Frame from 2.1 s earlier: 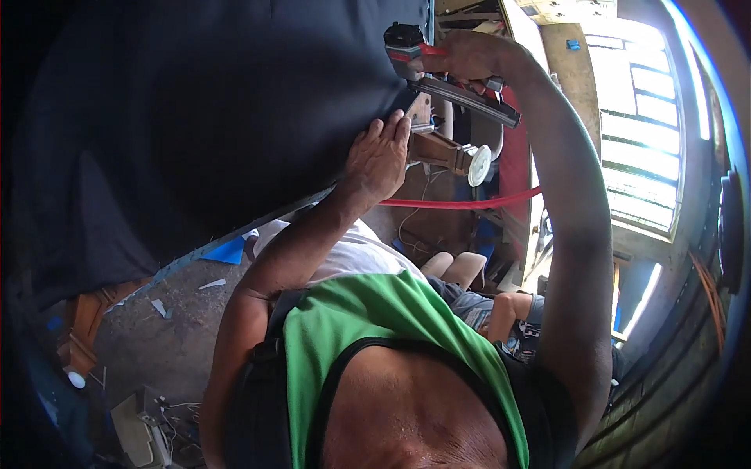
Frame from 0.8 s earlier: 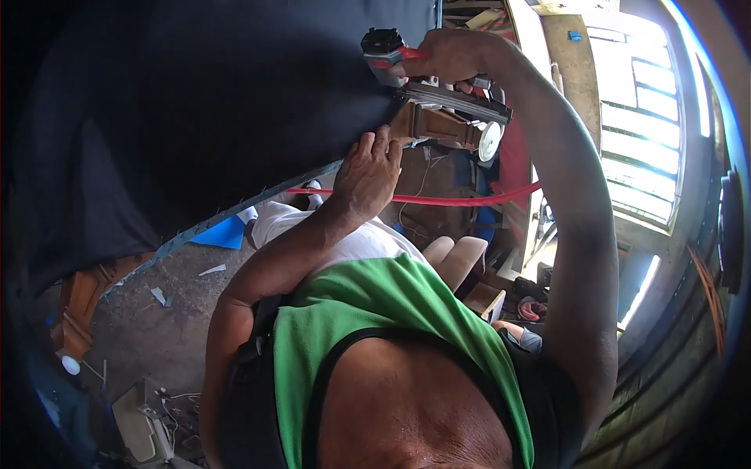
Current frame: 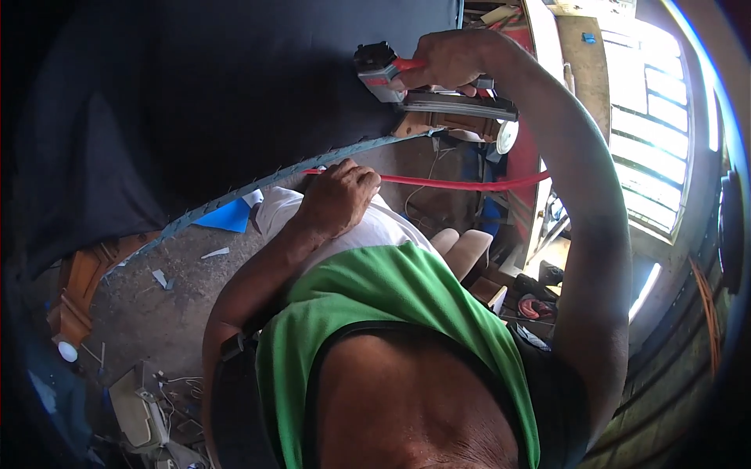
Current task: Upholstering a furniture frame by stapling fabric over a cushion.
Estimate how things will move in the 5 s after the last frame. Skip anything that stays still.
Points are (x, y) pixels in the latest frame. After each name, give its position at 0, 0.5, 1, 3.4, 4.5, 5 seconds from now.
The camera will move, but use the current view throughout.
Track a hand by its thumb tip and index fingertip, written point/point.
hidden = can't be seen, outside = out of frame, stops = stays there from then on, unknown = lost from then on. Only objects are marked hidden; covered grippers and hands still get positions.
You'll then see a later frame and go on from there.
red and gray pneumatic staple gun: (411, 80) (483, 35) (394, 196) hidden outside outside
black fabric sheet: (235, 100) (235, 100) (235, 100) (235, 100) outside outside
red air hose: (464, 185) (485, 208) (389, 244) hidden (490, 24) (487, 37)
left hand: (375, 191)/(372, 184) (339, 192)/(334, 189) (218, 278)/(214, 279) unknown
right hand: (393, 84)/(437, 83) (481, 41)/(502, 51) (411, 222)/(407, 207) unknown

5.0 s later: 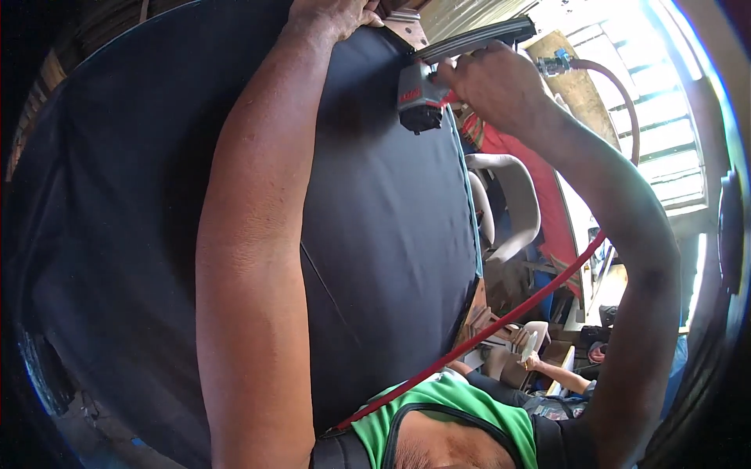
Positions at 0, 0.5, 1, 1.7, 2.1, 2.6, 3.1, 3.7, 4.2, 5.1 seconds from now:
red and gray pneumatic staple gun: (439, 77) (419, 59) (420, 66) (384, 44) (379, 44) (497, 156) (577, 398) (502, 393) outside outside
black fabric sheet: (317, 223) (320, 213) (298, 212) (289, 208) (301, 211) (287, 348) stops
red air hose: (505, 320) (500, 311) (506, 316) (493, 310) (497, 310) (526, 368) (487, 445) (392, 459) outside outside
left hand: (387, 21)/(378, 4) (378, 18)/(365, 5) outside outside outside outside (315, 236)/(314, 186) outside outside (205, 467)/(194, 453)
right hand: (467, 78)/(454, 66) (449, 58)/(431, 46) (458, 72)/(434, 50) (426, 50)/(406, 31) (409, 42)/(408, 33) (538, 171)/(516, 129) (578, 404)/(584, 377) (503, 404)/(499, 386) outside outside

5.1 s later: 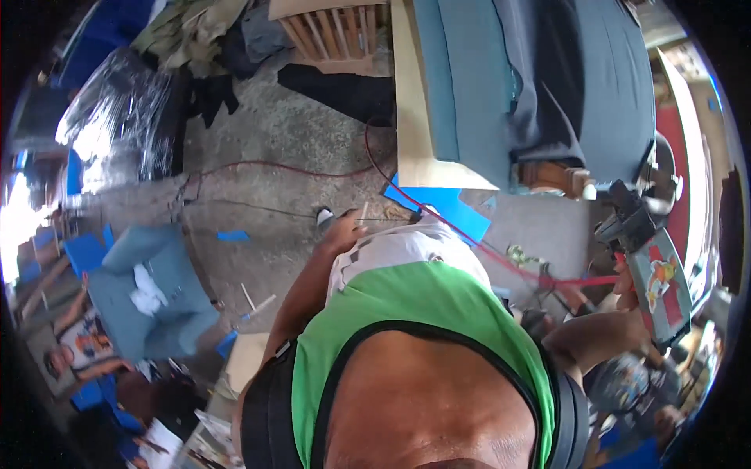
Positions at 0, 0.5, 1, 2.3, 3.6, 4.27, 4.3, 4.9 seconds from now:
red and gray pneumatic staple gun: (648, 264) (404, 190) (410, 145) (424, 127) stops
black fabric sheet: (581, 76) (581, 76) (581, 76) (548, 51) (542, 47) (552, 56) (553, 58) (543, 48)
red air hose: (469, 239) (343, 163) (406, 215) (442, 177) stops
left hand: (361, 229)/(359, 211) (254, 193)/(253, 185) (228, 169)/(228, 168) (495, 92)/(531, 98) outside (519, 91)/(544, 108) (523, 87)/(548, 104) (484, 81)/(503, 98)
right hand: (628, 262)/(635, 252) (409, 213)/(415, 204) (395, 151)/(398, 147) (494, 154)/(474, 154) (501, 172)/(489, 168) (523, 167)/(500, 163) (521, 156)/(498, 152) (456, 86)/(443, 84)

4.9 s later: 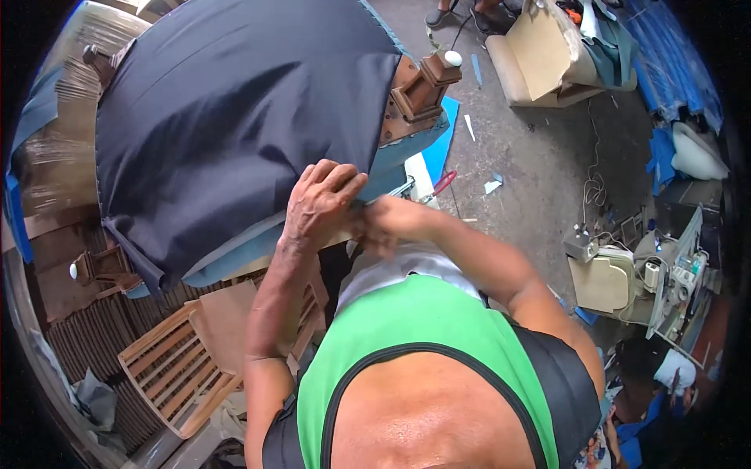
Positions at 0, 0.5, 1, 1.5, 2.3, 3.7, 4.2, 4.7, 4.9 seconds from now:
black fabric sheet: (241, 129) (241, 132) (237, 132) (246, 134) (249, 136) (248, 110) (242, 95) stops
left hand: (349, 198)/(364, 175) (332, 198)/(346, 180) (336, 205)/(350, 188) (302, 213)/(301, 190) (137, 283)/(139, 296) (180, 250)/(175, 229) (168, 237)/(167, 229) (167, 255)/(164, 238) (187, 234)/(181, 213)
right hand: (359, 218)/(359, 228) (363, 140)/(369, 159) (382, 156)/(384, 174) (364, 140)/(372, 154) (395, 121)/(402, 122) (320, 162)/(314, 148) (320, 151)/(315, 146) (327, 158)/(321, 154) (328, 158)/(322, 153)

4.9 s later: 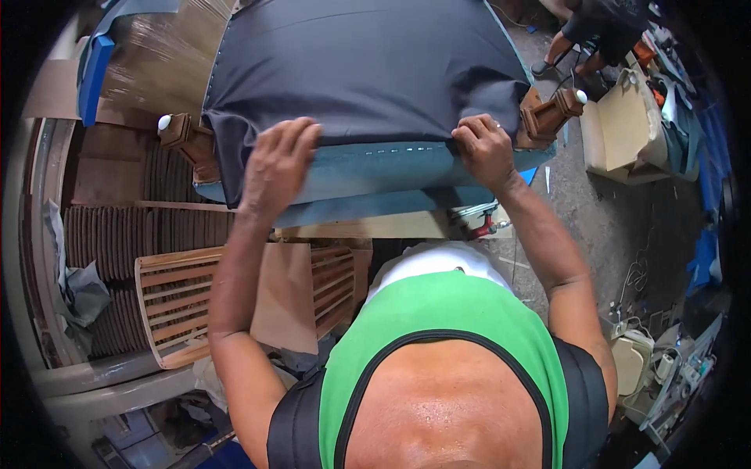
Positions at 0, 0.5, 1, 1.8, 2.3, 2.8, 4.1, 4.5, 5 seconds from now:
red and gray pneumatic staple gun: (472, 223) (472, 223) (472, 223) (472, 223) (472, 223) (472, 223) (451, 256) (469, 177) (428, 149)
black fabric sheet: (364, 73) (358, 58) (363, 72) (369, 76) (367, 79) (368, 65) (382, 99) (350, 99) (337, 102)
red air hose: hidden hidden hidden hidden hidden hidden (524, 257) (466, 298) (478, 294)
left hand: (309, 149)/(317, 125) (368, 149)/(373, 137) (361, 146)/(367, 131) (358, 153)/(366, 135) (364, 154)/(373, 138) (366, 157)/(370, 150) (372, 183)/(376, 150) (369, 175)/(378, 152) (369, 173)/(379, 151)
right hand: (462, 141)/(460, 135) (422, 141)/(414, 122) (401, 141)/(398, 133) (399, 147)/(396, 136) (390, 147)/(386, 134) (395, 156)/(392, 146) (469, 264)/(472, 256) (465, 206)/(469, 213) (409, 157)/(432, 170)

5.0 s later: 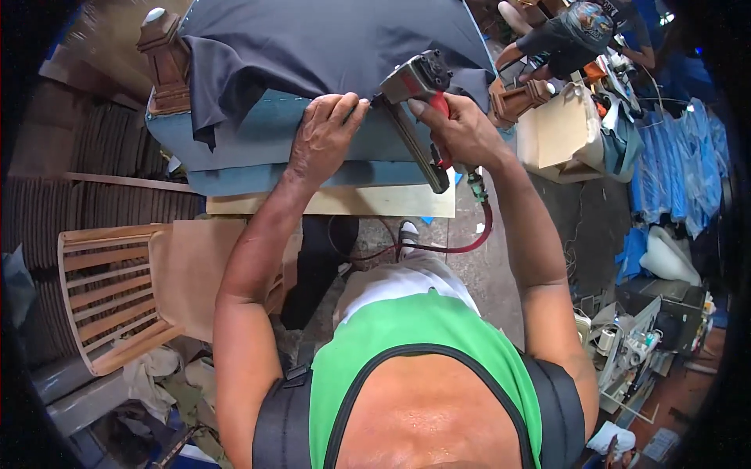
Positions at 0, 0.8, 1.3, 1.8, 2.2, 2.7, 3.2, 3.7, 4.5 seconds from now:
red and gray pneumatic staple gun: (422, 103) (418, 103) (434, 95) (416, 100) (401, 101) (390, 94) (351, 87) (317, 92) (448, 232)
black fabric sheet: (329, 49) (331, 52) (359, 34) (334, 42) (316, 43) (315, 35) (301, 41) (288, 44) (331, 50)
red air hose: (464, 247) (477, 245) (499, 216) (465, 239) (436, 262) (429, 268) (415, 261) (394, 260) (462, 279)
left hand: (348, 126)/(364, 103) (348, 127)/(352, 115) (324, 113)/(339, 92) (263, 101)/(279, 81) (264, 106)/(281, 87) (265, 110)/(277, 96) (264, 110)/(275, 99) (260, 112)/(279, 93) (263, 126)/(265, 100)
right hand: (415, 103)/(426, 122) (405, 101)/(413, 118) (412, 105)/(408, 112) (399, 112)/(405, 121) (394, 109)/(406, 130) (392, 95)/(405, 127) (355, 90)/(381, 121) (323, 97)/(351, 121) (451, 249)/(455, 245)

